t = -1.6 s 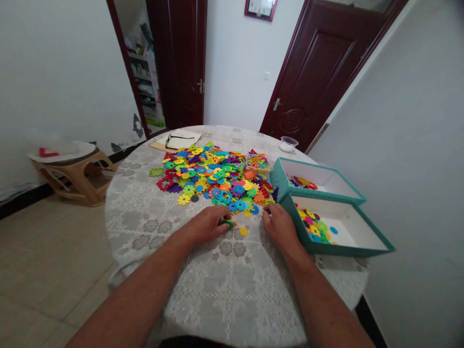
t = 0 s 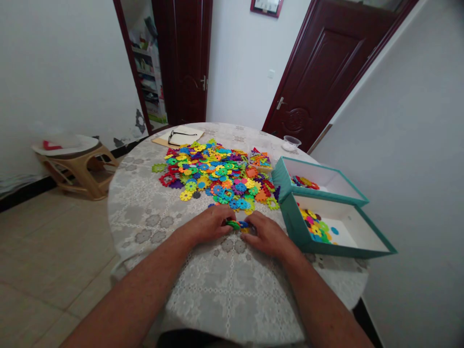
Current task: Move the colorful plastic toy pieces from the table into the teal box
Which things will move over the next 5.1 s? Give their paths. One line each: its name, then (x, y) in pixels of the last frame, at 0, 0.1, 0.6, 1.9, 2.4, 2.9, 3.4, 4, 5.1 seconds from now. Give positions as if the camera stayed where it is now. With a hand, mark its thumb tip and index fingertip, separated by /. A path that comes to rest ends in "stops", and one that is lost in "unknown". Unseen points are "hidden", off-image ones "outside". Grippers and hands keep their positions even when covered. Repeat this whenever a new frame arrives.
handful of green and blue plastic discs: (237, 225) (236, 225) (236, 224) (239, 218) (247, 216) (318, 201) hidden hidden (307, 219)
left hand: (231, 228)/(234, 225) (231, 228)/(234, 226) (231, 228)/(239, 220) (231, 219)/(234, 217) (235, 219)/(238, 216) (215, 200)/(216, 202) (216, 201)/(216, 205) (213, 199)/(215, 201) (223, 210)/(224, 198)
right hand: (244, 233)/(245, 228) (245, 233)/(248, 229) (253, 216)/(251, 221) (243, 225)/(241, 217) (244, 218)/(245, 215) (316, 200)/(317, 192) (304, 213)/(304, 211) (292, 209)/(292, 212) (241, 208)/(238, 194)

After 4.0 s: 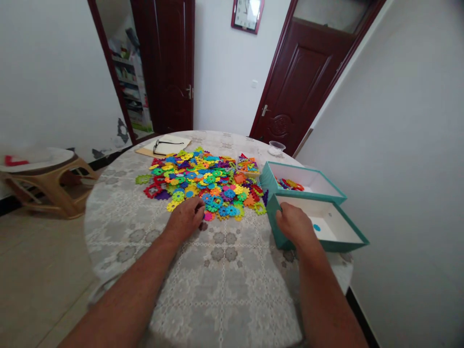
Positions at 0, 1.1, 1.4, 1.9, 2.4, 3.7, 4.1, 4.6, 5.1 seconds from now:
handful of lime and blue plastic gears: hidden hidden hidden (246, 206) (243, 211) (225, 220) (242, 217) (239, 218) (229, 209)
left hand: (202, 208)/(204, 210) (214, 219)/(214, 207) (215, 226)/(211, 219) (208, 217)/(208, 213) (209, 217)/(212, 201) (203, 213)/(208, 195) (204, 215)/(210, 195) (205, 216)/(211, 197) (205, 218)/(215, 197)
right hand: (280, 212)/(280, 215) (231, 215)/(227, 201) (230, 223)/(225, 211) (249, 199)/(246, 198) (243, 200)/(240, 198) (221, 225)/(219, 209) (238, 203)/(235, 203) (233, 210)/(236, 201) (228, 213)/(228, 201)

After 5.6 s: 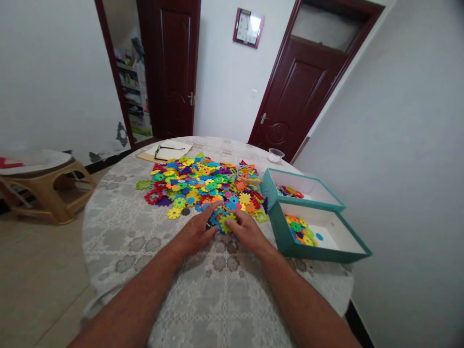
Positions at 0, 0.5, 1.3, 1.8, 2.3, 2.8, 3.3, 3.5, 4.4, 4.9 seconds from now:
handful of lime and blue plastic gears: (225, 219) (284, 182) hidden hidden hidden hidden hidden hidden hidden hidden
handful of lime and purple plastic gears: hidden hidden (222, 211) (219, 208) (217, 214) (212, 219) (208, 219) (211, 221) (218, 221) (215, 221)
left hand: (215, 228)/(223, 206) (206, 219)/(209, 213) (215, 234)/(214, 227) (213, 234)/(215, 227) (214, 228)/(217, 208) (213, 219)/(211, 215) (212, 221)/(213, 217) (211, 222)/(215, 217) (216, 223)/(213, 223) (218, 224)/(219, 218)
right hand: (225, 221)/(223, 218) (284, 186)/(286, 183) (225, 216)/(225, 202) (221, 216)/(224, 205) (224, 223)/(219, 208) (223, 228)/(213, 210) (222, 233)/(207, 212) (223, 233)/(210, 213) (231, 220)/(225, 207) (227, 219)/(219, 210)

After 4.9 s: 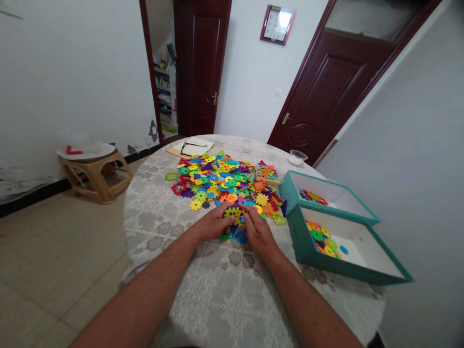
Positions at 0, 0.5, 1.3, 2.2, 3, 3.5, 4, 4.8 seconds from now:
left hand: (237, 219)/(237, 213) (237, 219)/(238, 208) (222, 238)/(227, 227) (232, 236)/(237, 224) (232, 234)/(235, 226) (225, 232)/(240, 220) (223, 229)/(232, 218) (230, 234)/(237, 228)

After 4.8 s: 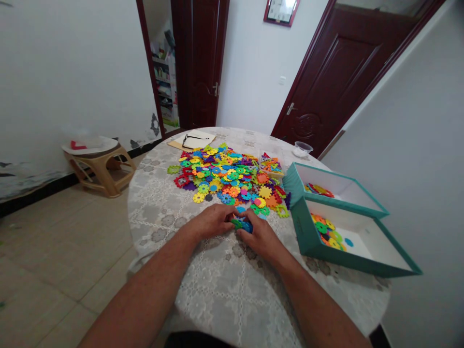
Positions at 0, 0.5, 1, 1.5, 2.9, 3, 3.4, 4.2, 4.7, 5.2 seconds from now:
handful of blue and green snowflake pieces: (242, 224) (317, 201) (329, 239) (329, 239) (329, 239) (329, 239) (329, 239) (329, 239) hidden hidden
left hand: (232, 226)/(240, 221) (214, 189)/(215, 188) (183, 179)/(187, 177) (209, 196)/(209, 187) (237, 232)/(235, 217) (239, 226)/(236, 218) (241, 222)/(242, 216) (238, 224)/(242, 213) (242, 226)/(241, 219) (243, 224)/(241, 217)
right hand: (241, 230)/(238, 220) (313, 203)/(313, 196) (280, 211)/(275, 206) (252, 221)/(248, 213) (251, 223)/(254, 219) (251, 223)/(253, 220) (253, 224)/(250, 219) (252, 217)/(252, 218) (254, 220)/(254, 218) (253, 219)/(254, 214)

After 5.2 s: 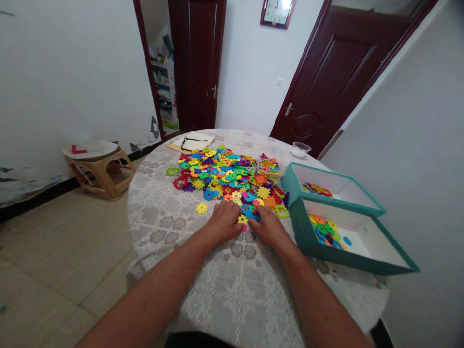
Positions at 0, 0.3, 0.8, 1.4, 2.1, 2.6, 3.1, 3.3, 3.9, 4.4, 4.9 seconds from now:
handful of yellow and blue snowflake pieces: (246, 218) (246, 218) (248, 220) (323, 205) hidden hidden hidden hidden hidden hidden hidden
left hand: (241, 225)/(240, 218) (240, 223)/(241, 217) (240, 224)/(245, 217) (225, 230)/(228, 211) (216, 201)/(219, 196) (216, 225)/(216, 210) (218, 223)/(220, 217) (218, 225)/(219, 218) (227, 230)/(234, 218) stops
right hand: (252, 220)/(253, 214) (252, 221)/(250, 218) (250, 223)/(248, 222) (324, 206)/(325, 205) (249, 225)/(247, 224) (245, 232)/(247, 232) (245, 230)/(246, 231) (246, 231)/(244, 231) (242, 227)/(237, 218) (239, 225)/(239, 217) (240, 228)/(241, 225)

